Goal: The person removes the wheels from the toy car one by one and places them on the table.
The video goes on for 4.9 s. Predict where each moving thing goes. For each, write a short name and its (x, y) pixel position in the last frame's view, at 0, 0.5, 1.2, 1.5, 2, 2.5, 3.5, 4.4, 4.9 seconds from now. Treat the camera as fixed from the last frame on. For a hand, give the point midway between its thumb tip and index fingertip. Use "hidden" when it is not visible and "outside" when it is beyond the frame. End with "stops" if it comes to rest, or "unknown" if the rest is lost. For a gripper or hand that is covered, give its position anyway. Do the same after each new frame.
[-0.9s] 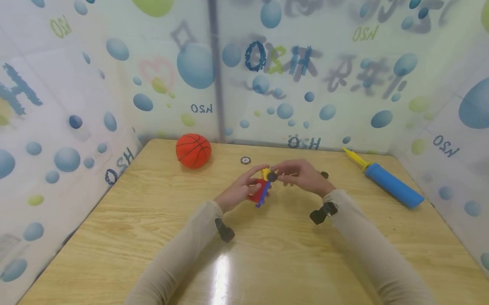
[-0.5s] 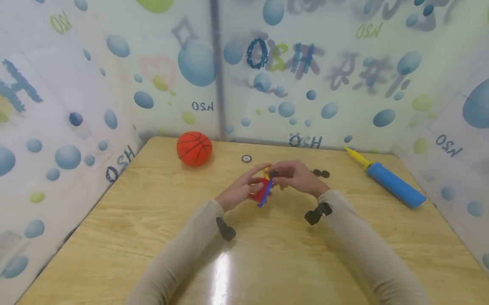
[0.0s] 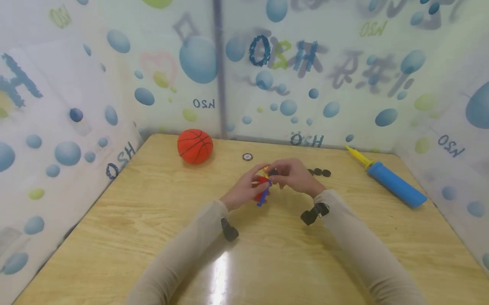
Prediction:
small black toy wheel: (274, 173) (274, 175) (287, 170) (287, 173) (292, 175) (301, 174) (328, 175) (335, 175) hidden
left hand: (266, 174) (261, 173) (260, 172) (260, 174) (259, 176) (260, 180) (255, 188) stops
right hand: (264, 176) (264, 177) (278, 172) (280, 175) (285, 177) (294, 177) (321, 178) (331, 176) (316, 164)

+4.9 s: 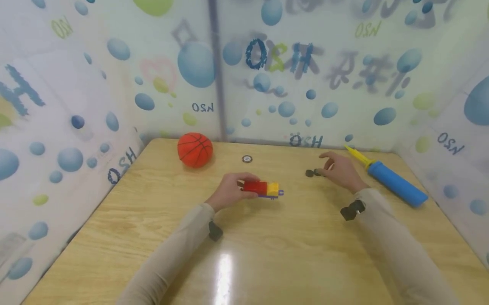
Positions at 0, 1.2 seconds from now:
right hand: (315, 165) (273, 182)

